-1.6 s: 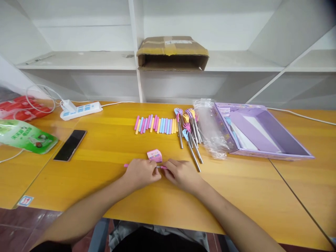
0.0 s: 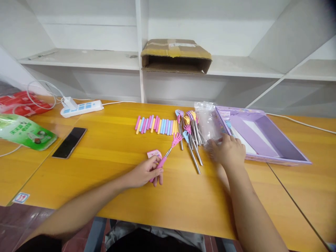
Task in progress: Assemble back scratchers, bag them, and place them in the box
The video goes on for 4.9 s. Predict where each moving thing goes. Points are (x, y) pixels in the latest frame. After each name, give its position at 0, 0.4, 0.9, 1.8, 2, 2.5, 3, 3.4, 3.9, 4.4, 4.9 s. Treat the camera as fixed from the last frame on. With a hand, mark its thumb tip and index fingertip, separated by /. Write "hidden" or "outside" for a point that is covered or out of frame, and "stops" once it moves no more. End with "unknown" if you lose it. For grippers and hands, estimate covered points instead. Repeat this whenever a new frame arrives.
pink back scratcher with pink handle: (166, 157) (162, 154) (158, 144) (167, 162) (168, 162) (164, 162) (152, 151) (147, 148) (148, 146) (154, 146) (155, 149)
clear plastic bag: (213, 133) (223, 115) (147, 148) (120, 130) (122, 133) (140, 140) (134, 137) (143, 144) (147, 144) (153, 142) (153, 144)
left hand: (166, 168)/(160, 170) (163, 165)/(162, 160) (160, 161)/(161, 161) (139, 136)/(138, 141) (136, 134)/(134, 140) (155, 152)/(156, 154) (140, 137)/(140, 141) (158, 159)/(161, 160) (157, 156)/(160, 161) (165, 173)/(163, 168) (165, 173)/(167, 168)
right hand: (212, 139)/(219, 137) (223, 136)/(223, 132) (173, 164)/(164, 168) (170, 166)/(165, 166) (171, 165)/(166, 166) (168, 165)/(166, 152) (172, 169)/(169, 165) (164, 171)/(168, 159) (168, 179)/(162, 176) (165, 172)/(165, 170) (166, 169)/(167, 169)

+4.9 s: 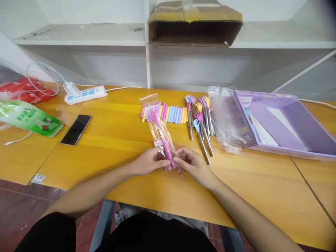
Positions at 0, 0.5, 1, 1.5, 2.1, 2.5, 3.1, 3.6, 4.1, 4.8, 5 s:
pink back scratcher with pink handle: (162, 138) (163, 138) (166, 138) (156, 168) (156, 192) (155, 193) (157, 194) (158, 196) (158, 196) (158, 197) (159, 193)
clear plastic bag: (160, 132) (162, 134) (164, 132) (157, 167) (157, 190) (157, 193) (157, 194) (158, 195) (158, 196) (159, 196) (159, 191)
small pink label card: hidden hidden hidden (162, 145) (164, 145) (168, 140) (171, 145) (169, 144) (168, 146) (166, 150) (168, 147)
left hand: (173, 163)/(174, 157) (174, 162)/(173, 160) (172, 162)/(174, 161) (152, 133)/(149, 137) (159, 138)/(160, 153) (161, 140)/(161, 156) (166, 144)/(169, 152) (170, 157)/(166, 157) (170, 158)/(165, 162) (169, 156)/(169, 156) (172, 160)/(170, 143)
right hand: (174, 158)/(175, 159) (175, 157)/(174, 163) (175, 159)/(174, 164) (167, 185)/(170, 188) (165, 142)/(165, 140) (171, 138)/(172, 143) (175, 149)/(174, 143) (173, 147)/(171, 142) (173, 148)/(170, 143) (176, 146)/(169, 148) (180, 141)/(172, 144)

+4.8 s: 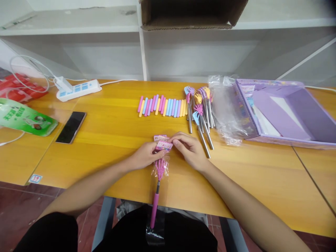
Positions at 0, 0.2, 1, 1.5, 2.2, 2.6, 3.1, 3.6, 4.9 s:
pink back scratcher with pink handle: (157, 193) (158, 189) (158, 189) (156, 185) (157, 186) (157, 186) (158, 185) (160, 172) hidden
clear plastic bag: (158, 192) (158, 187) (159, 187) (157, 184) (158, 186) (158, 186) (158, 184) (161, 171) hidden
small pink label card: (164, 146) (166, 142) (168, 147) (168, 145) (166, 146) (167, 144) (166, 145) (157, 130) hidden
left hand: (168, 151)/(168, 151) (171, 155)/(168, 138) (170, 158)/(169, 142) (170, 155)/(165, 133) (169, 155)/(168, 144) (169, 156)/(164, 149) (170, 154)/(168, 148) (159, 139)/(160, 130) (152, 137)/(159, 129)
right hand: (174, 141)/(167, 143) (178, 136)/(170, 139) (176, 135)/(172, 135) (179, 136)/(176, 134) (175, 142)/(170, 143) (167, 146)/(168, 141) (169, 144)/(165, 142) (159, 174)/(163, 173) unknown

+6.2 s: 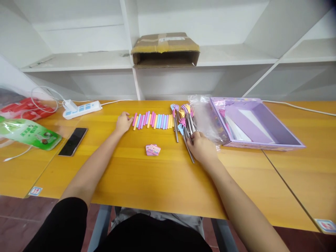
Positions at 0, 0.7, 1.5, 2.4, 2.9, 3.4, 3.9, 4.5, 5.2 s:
pink-claw telescopic metal scratcher: (188, 133) (191, 130) (191, 137) (181, 144) (181, 145) (182, 146) (180, 140) (176, 140) (169, 144)
pink handle sleeve: (134, 119) (129, 122) (149, 154) (149, 152) (148, 150) (148, 152) (145, 148) (143, 147) (142, 149)
left hand: (131, 118)/(130, 115) (131, 126)/(129, 127) (148, 159)/(157, 153) (148, 154)/(156, 150) (148, 153)/(155, 147) (150, 156)/(159, 152) (148, 149)/(156, 144) (147, 150)/(150, 147) (147, 152)/(148, 148)
right hand: (188, 138)/(192, 139) (189, 137)/(192, 139) (190, 133)/(186, 138) (190, 137)/(182, 146) (190, 139)/(180, 143) (190, 139)/(175, 144) (205, 131)/(190, 136) (198, 133)/(185, 141) (191, 138)/(175, 146)

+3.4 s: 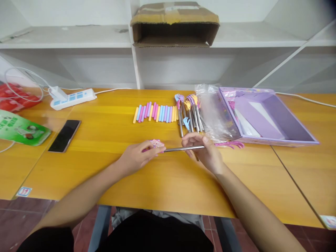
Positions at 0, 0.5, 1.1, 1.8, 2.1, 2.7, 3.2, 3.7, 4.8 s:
pink-claw telescopic metal scratcher: (202, 147) (195, 138) (192, 139) (184, 144) (182, 146) (173, 151) (171, 153) (171, 153) (174, 160)
pink handle sleeve: (152, 150) (149, 145) (147, 145) (147, 148) (147, 149) (150, 151) (150, 154) (150, 154) (155, 162)
left hand: (153, 153)/(164, 149) (152, 146)/(159, 140) (151, 147)/(153, 143) (150, 149)/(152, 145) (151, 150)/(153, 147) (153, 154)/(156, 150) (154, 155)/(157, 153) (154, 156)/(157, 153) (159, 167)/(167, 158)
right hand: (203, 136)/(184, 141) (223, 127)/(201, 131) (214, 128)/(195, 137) (203, 134)/(182, 143) (199, 137)/(179, 145) (187, 143)/(169, 150) (184, 147)/(166, 154) (183, 147)/(165, 154) (189, 161)/(184, 162)

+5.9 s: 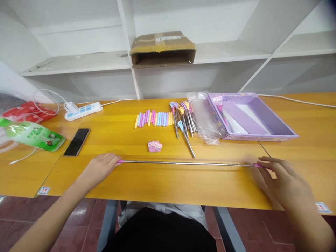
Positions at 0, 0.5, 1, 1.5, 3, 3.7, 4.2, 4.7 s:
pink-claw telescopic metal scratcher: (190, 163) (175, 165) (163, 171) (163, 172) (175, 169) (164, 175) stops
pink handle sleeve: (117, 162) (144, 168) (149, 171) (149, 172) (107, 169) (144, 174) (149, 176) (149, 175)
left hand: (120, 163)/(119, 162) (148, 170)/(148, 168) (154, 174)/(149, 174) (158, 173)/(150, 173) (117, 169)/(106, 173) (154, 176)/(142, 177) (162, 178)/(151, 178) (162, 177)/(151, 178)
right hand: (256, 165)/(259, 165) (202, 167)/(198, 165) (173, 172)/(174, 175) (173, 172)/(173, 175) (236, 169)/(236, 167) (181, 177)/(180, 179) (175, 175)/(176, 181) (176, 174)/(175, 180)

